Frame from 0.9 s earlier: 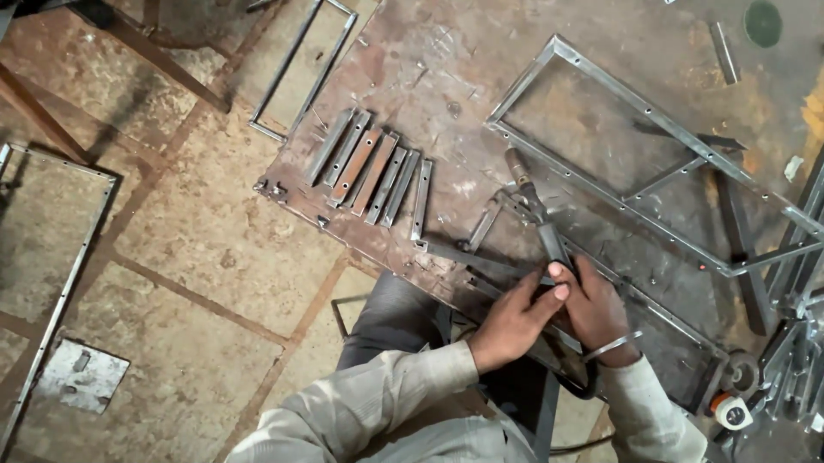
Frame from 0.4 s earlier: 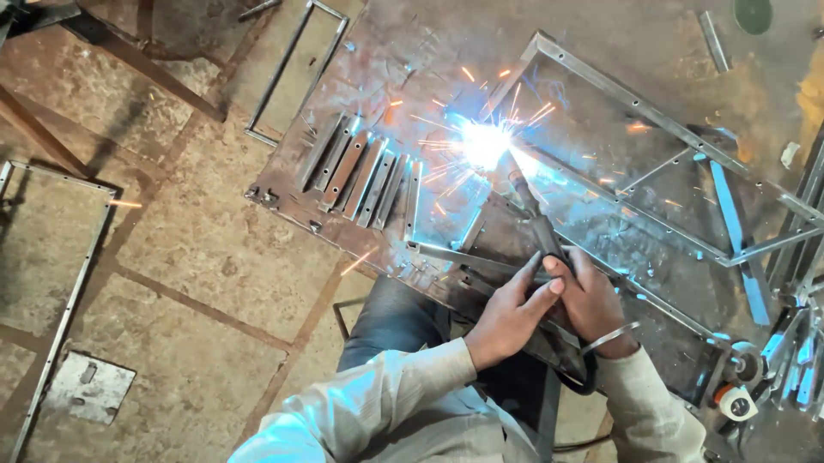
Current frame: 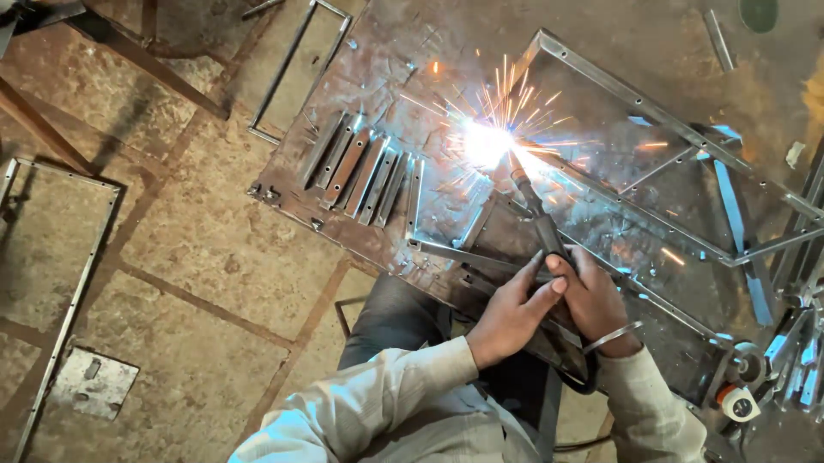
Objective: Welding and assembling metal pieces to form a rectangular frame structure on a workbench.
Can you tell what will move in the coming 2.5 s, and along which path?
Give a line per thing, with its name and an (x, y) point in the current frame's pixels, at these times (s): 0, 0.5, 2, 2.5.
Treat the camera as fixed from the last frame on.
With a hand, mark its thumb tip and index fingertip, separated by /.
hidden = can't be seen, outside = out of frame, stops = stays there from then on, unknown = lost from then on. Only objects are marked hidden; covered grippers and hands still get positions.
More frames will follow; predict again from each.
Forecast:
black welding torch: (547, 233) (547, 235) (808, 356) (823, 359)
left hand: (561, 284)/(551, 253) (562, 282)/(553, 252) (803, 339)/(741, 303) (792, 338)/(727, 295)
right hand: (553, 259)/(558, 258) (552, 255)/(555, 257) (817, 363)/(784, 349) outside/(792, 353)

